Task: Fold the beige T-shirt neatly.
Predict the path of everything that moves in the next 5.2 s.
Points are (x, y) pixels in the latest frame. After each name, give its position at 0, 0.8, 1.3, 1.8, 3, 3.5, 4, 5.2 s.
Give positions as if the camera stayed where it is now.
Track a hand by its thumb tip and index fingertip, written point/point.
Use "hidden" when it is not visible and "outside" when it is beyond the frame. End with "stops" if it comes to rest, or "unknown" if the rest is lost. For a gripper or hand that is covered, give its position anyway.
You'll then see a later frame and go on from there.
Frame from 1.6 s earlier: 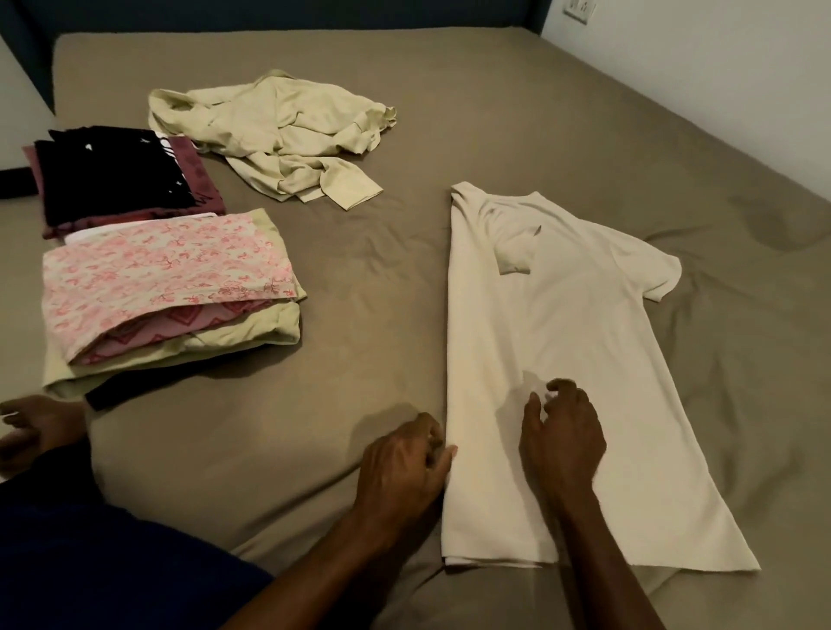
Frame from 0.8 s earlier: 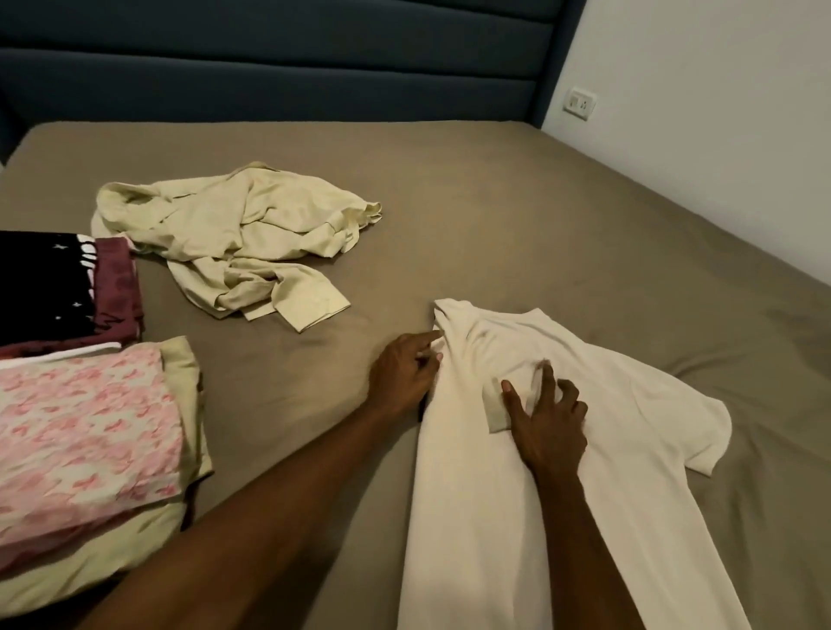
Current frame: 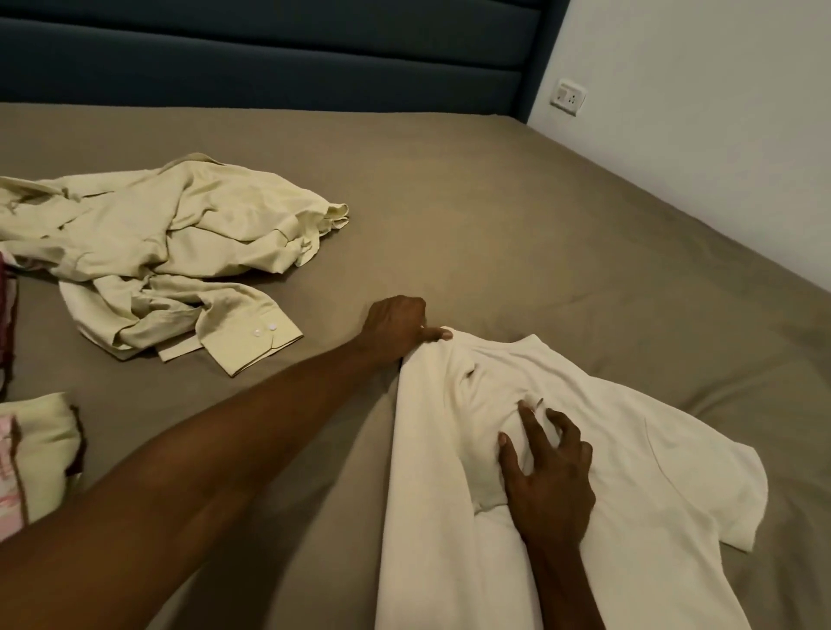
beige T-shirt: (552, 520) outside (541, 629) outside outside outside outside (470, 576)
left hand: (450, 333)/(415, 325) outside/(408, 607) outside/(405, 600) outside outside outside outside outside
right hand: (506, 435)/(525, 404) (534, 402)/(549, 396) (552, 421)/(575, 410) outside outside unknown

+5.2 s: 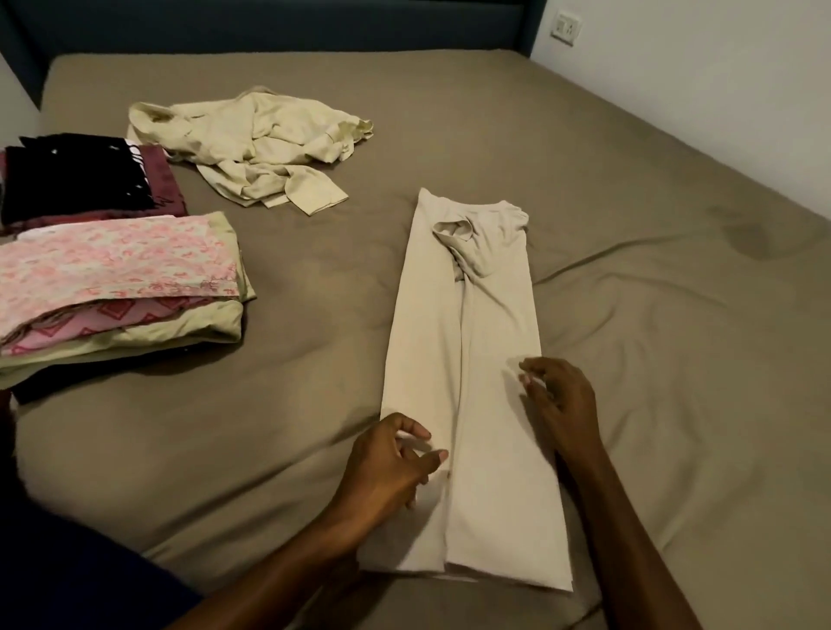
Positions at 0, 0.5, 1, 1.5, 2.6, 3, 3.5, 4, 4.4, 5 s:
beige T-shirt: (467, 377) (467, 377) (448, 333) (453, 322) (463, 352) (463, 370) (464, 290) (452, 305) (427, 344) (412, 405)
left hand: (443, 452)/(424, 443) (443, 287)/(444, 290) (465, 239)/(452, 232) (428, 237)/(425, 240) (380, 402)/(409, 353) (381, 494)/(413, 474) (434, 288)/(405, 309) (387, 361)/(391, 366) (344, 422)/(332, 440) (316, 507)/(300, 512)
right hand: (529, 377)/(524, 367) (495, 273)/(499, 280) (476, 288)/(474, 267) (484, 284)/(472, 264) (544, 342)/(540, 313) (542, 507)/(525, 472) (521, 322)/(518, 332) (524, 385)/(514, 385) (508, 446)/(514, 434) (497, 537)/(510, 502)

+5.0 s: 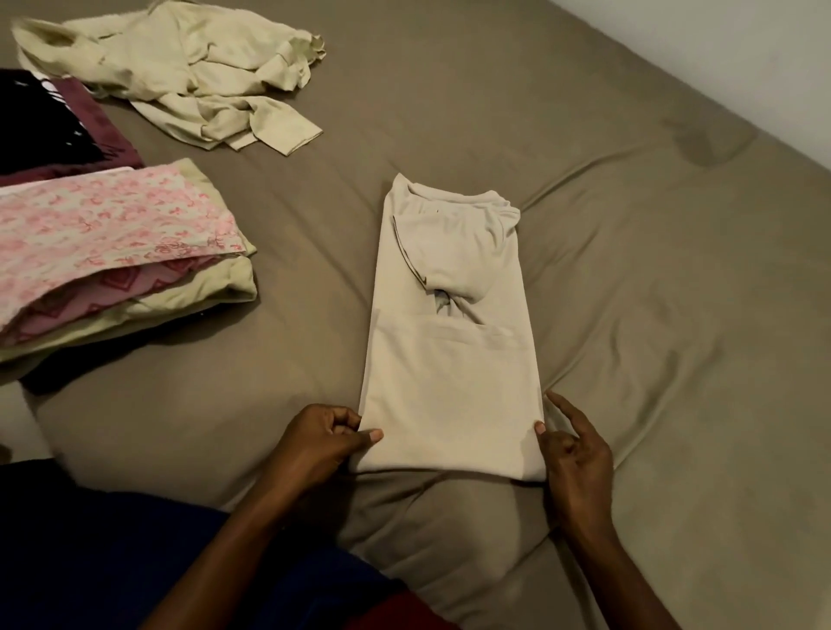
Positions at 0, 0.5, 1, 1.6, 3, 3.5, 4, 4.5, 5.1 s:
beige T-shirt: (451, 331) (452, 336) (452, 336) (464, 264) (427, 363) (428, 353) (425, 353) (432, 344) (403, 310)
left hand: (383, 433)/(366, 441) (413, 396)/(399, 349) (346, 398)/(361, 348) (392, 275)/(403, 268) (362, 314)/(345, 325) (355, 293)/(339, 277) (408, 354)/(383, 290) (364, 402)/(363, 371) (398, 150)/(369, 168)
right hand: (541, 427)/(548, 398) (526, 385)/(545, 355) (558, 406)/(545, 366) (555, 300)/(540, 279) (505, 341)/(503, 360) (507, 331)/(519, 322) (444, 355)/(459, 305) (450, 422)/(440, 374) (447, 255)/(437, 251)

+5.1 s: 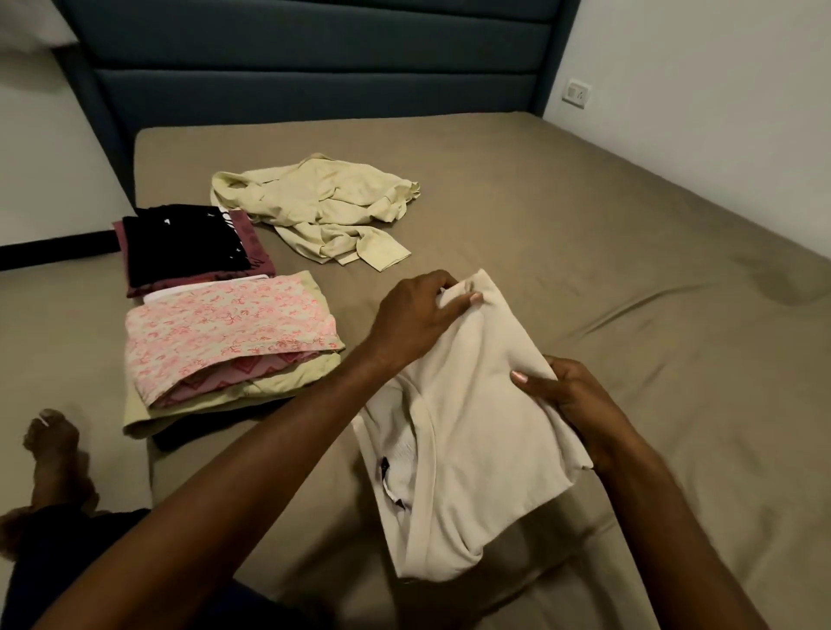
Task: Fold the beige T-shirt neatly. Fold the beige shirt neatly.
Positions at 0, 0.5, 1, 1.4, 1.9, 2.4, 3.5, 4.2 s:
beige T-shirt: (470, 422) (466, 455) (463, 452) (471, 452) (449, 383) (233, 231) (193, 234) (193, 234)
yellowish-beige long-sleeved shirt: (321, 201) (321, 201) (321, 201) (321, 201) (321, 201) (321, 201) (321, 201) (344, 218)
left hand: (480, 290)/(453, 298) (446, 436)/(427, 392) (380, 430)/(350, 413) (419, 450)/(410, 446) (385, 365)/(380, 345) (174, 222)/(174, 211) (172, 224)/(155, 217) (315, 233)/(276, 214)
right hand: (515, 377)/(505, 372) (475, 423)/(485, 387) (499, 412)/(518, 399) (501, 397)/(501, 404) (489, 337)/(479, 328) (287, 212)/(284, 201) (225, 219)/(235, 207) (380, 260)/(380, 257)

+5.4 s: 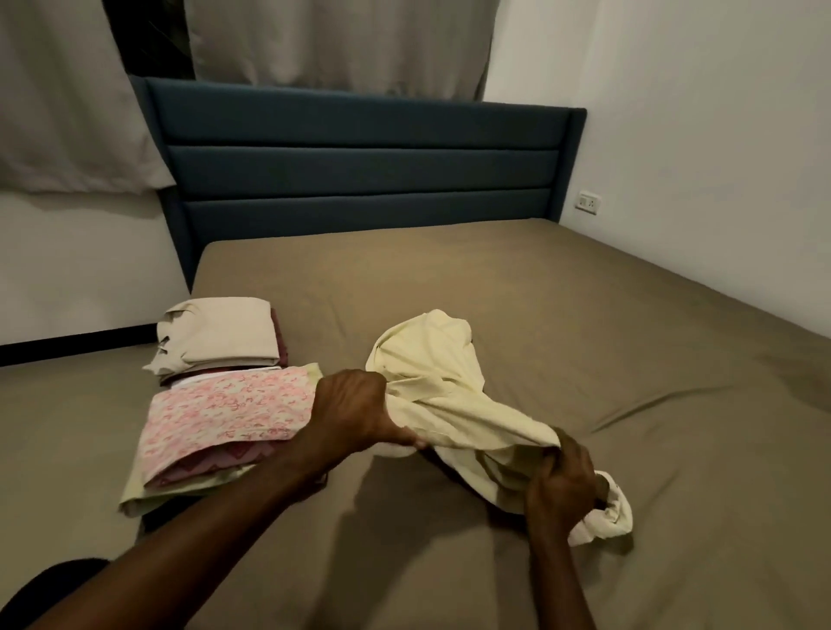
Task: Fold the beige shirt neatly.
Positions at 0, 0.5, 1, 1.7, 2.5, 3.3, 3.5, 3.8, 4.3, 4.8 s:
yellowish-beige long-sleeved shirt: (452, 403) (480, 317) (526, 299) (618, 286) (498, 353) (486, 397) (487, 396) (490, 392) (495, 401) (484, 404)
left hand: (427, 441)/(383, 402) (391, 237)/(369, 214) (350, 99)/(337, 98) (439, 147)/(454, 139) (438, 287)/(436, 269) (422, 436)/(394, 425) (419, 430)/(407, 437) (420, 437)/(417, 431) (426, 462)/(428, 456) (424, 473)/(431, 468)
right hand: (556, 456)/(553, 438) (667, 216)/(661, 204) outside/(827, 29) outside (549, 283)/(579, 273) (605, 439)/(628, 436) (614, 463)/(635, 465) (629, 455)/(638, 442) (662, 473)/(653, 466) (614, 494)/(617, 478)

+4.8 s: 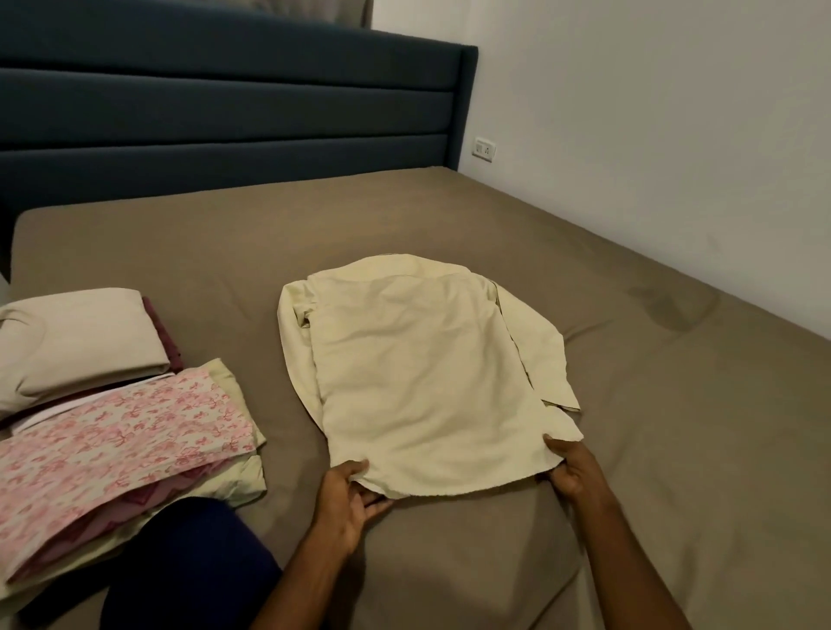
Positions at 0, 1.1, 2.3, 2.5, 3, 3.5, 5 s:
yellowish-beige long-sleeved shirt: (418, 377) (434, 393) (425, 379) (425, 383) (417, 382) (425, 359) (456, 377)
left hand: (373, 467)/(378, 459) (319, 436)/(313, 435) (154, 298)/(160, 301) (152, 292)/(143, 305) (152, 339)/(143, 318) (261, 200)/(265, 210) (440, 491)/(385, 467)
right hand: (544, 441)/(544, 425) (412, 428)/(431, 414) (325, 508)/(330, 475) (329, 481)/(330, 466) (321, 529)/(327, 478) (383, 425)/(396, 423) (442, 478)/(440, 472)

